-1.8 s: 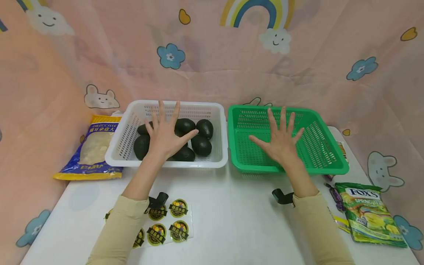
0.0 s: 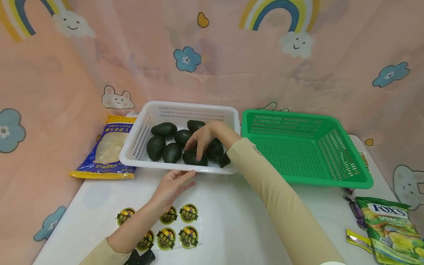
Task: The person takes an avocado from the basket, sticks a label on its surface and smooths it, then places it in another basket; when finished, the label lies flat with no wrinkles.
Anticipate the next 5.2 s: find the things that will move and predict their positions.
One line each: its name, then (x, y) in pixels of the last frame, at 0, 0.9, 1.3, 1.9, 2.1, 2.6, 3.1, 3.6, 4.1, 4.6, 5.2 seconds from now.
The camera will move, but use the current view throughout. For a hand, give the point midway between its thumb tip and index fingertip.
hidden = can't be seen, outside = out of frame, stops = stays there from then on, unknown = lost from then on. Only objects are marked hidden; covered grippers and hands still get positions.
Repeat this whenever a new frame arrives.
dark green avocado: (195, 158) (197, 157) (204, 146) (240, 198) (238, 204) (237, 204) (236, 197) (234, 205) (233, 198) (232, 208) (231, 208)
clear sheet of round stickers: (160, 227) (160, 227) (160, 227) (160, 227) (160, 227) (160, 227) (159, 226) (159, 225) (162, 223) (166, 222) (173, 223)
round black and yellow label: (189, 213) (189, 213) (189, 213) (189, 213) (189, 213) (189, 213) (189, 211) (189, 211) (191, 213) (195, 215) (202, 215)
round black and yellow label: (168, 215) (168, 215) (168, 215) (168, 215) (168, 215) (168, 215) (169, 213) (170, 212) (172, 212) (176, 212) (183, 211)
left hand: (195, 172) (196, 171) (196, 172) (191, 182) (190, 189) (190, 199) (181, 215) (181, 218) (185, 216) (189, 217) (196, 219)
right hand: (192, 155) (194, 156) (204, 148) (234, 199) (233, 206) (231, 205) (232, 199) (228, 206) (228, 198) (226, 208) (214, 212)

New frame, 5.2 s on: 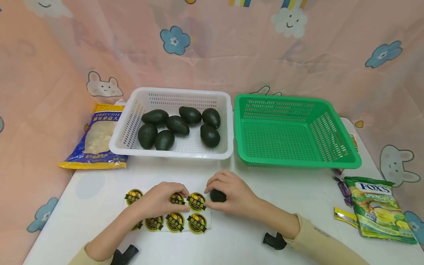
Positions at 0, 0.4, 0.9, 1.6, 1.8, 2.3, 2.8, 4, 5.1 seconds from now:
dark green avocado: (222, 194) (222, 194) (222, 194) (222, 194) (225, 194) (225, 194) (224, 194) (247, 174) (263, 143)
round black and yellow label: (196, 202) (194, 203) (215, 190) (225, 193) (224, 192) (223, 192) (221, 191) (243, 172) (266, 140)
left hand: (190, 206) (189, 207) (208, 187) (217, 191) (217, 191) (225, 192) (222, 191) (251, 177) (201, 213)
right hand: (207, 199) (205, 200) (223, 186) (236, 193) (235, 192) (230, 191) (228, 190) (265, 167) (264, 168)

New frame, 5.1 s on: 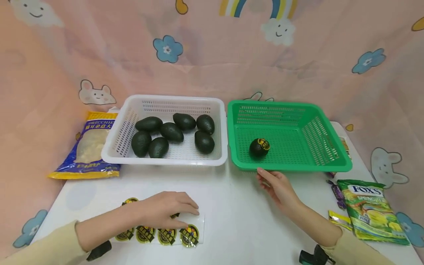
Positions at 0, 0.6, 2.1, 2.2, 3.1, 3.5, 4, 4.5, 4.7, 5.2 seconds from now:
dark green avocado: (172, 132) (172, 132) (169, 133) (169, 133) (224, 180) (230, 198) (231, 194) stops
clear sheet of round stickers: (160, 222) (171, 222) (170, 221) (170, 221) (170, 221) (170, 221) (170, 221) (170, 221) (170, 221) (172, 224)
round black and yellow label: (150, 206) (150, 206) (150, 206) (150, 206) (150, 206) (150, 206) (150, 206) (150, 206) (150, 206) (159, 207)
left hand: (196, 220) (207, 217) (183, 166) (184, 166) (183, 166) (183, 166) (183, 165) (183, 166) (186, 173) (176, 216)
right hand: (259, 172) (232, 178) (167, 132) (167, 132) (222, 181) (227, 200) (225, 197) (223, 194) (222, 193) (209, 205)

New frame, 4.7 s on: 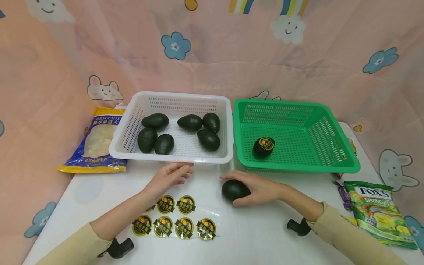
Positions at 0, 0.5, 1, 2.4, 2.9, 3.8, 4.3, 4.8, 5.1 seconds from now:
dark green avocado: (237, 191) (235, 193) (235, 193) (237, 190) (237, 191) (267, 150) (270, 157) stops
clear sheet of round stickers: (176, 217) (178, 220) (184, 222) stops
round black and yellow label: (186, 205) (188, 210) (191, 219) (236, 188) (234, 189) (262, 145) (266, 150) (270, 154) (270, 154)
round black and yellow label: (166, 205) (169, 205) (173, 206) hidden hidden (176, 208) stops
left hand: (192, 170) (181, 213) (186, 215) (229, 189) (238, 191) (269, 153) (254, 167) (203, 168) (198, 165)
right hand: (228, 191) (215, 203) (201, 216) (250, 194) (245, 190) (261, 171) (258, 173) (225, 157) (187, 122)

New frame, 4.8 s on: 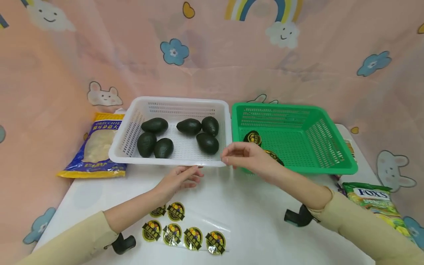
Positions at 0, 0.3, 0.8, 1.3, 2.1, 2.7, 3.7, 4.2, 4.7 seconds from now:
dark green avocado: (164, 148) (164, 148) (164, 148) (175, 153) (181, 144) (235, 196) stops
clear sheet of round stickers: (185, 226) (185, 226) (185, 226) (185, 226) (185, 226) (185, 226) (183, 229) (208, 238) (211, 241)
round black and yellow label: (176, 211) (176, 211) (176, 211) (176, 211) (176, 211) (176, 211) (173, 214) (199, 222) (215, 209)
left hand: (202, 171) (197, 167) (196, 168) (196, 169) (196, 169) (196, 168) (169, 217) (191, 220) (199, 213)
right hand: (223, 159) (186, 126) (162, 137) (162, 154) (177, 145) (231, 196) (225, 196) (208, 222) (222, 206)

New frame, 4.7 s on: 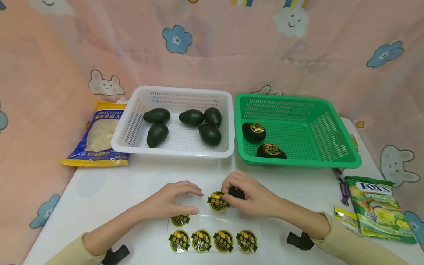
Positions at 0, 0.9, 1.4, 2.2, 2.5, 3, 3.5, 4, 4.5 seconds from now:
dark green avocado: (237, 193) (236, 192) (236, 192) (239, 194) (261, 160) (276, 134) (285, 142) stops
round black and yellow label: (218, 201) (236, 193) (235, 192) (237, 194) (258, 159) (277, 133) hidden hidden hidden
left hand: (202, 205) (230, 194) (237, 192) (243, 197) (265, 165) (286, 135) (248, 174) (192, 159) (190, 160)
right hand: (224, 198) (246, 192) (242, 191) (262, 167) (265, 168) (264, 168) (251, 173) (202, 133) (180, 105)

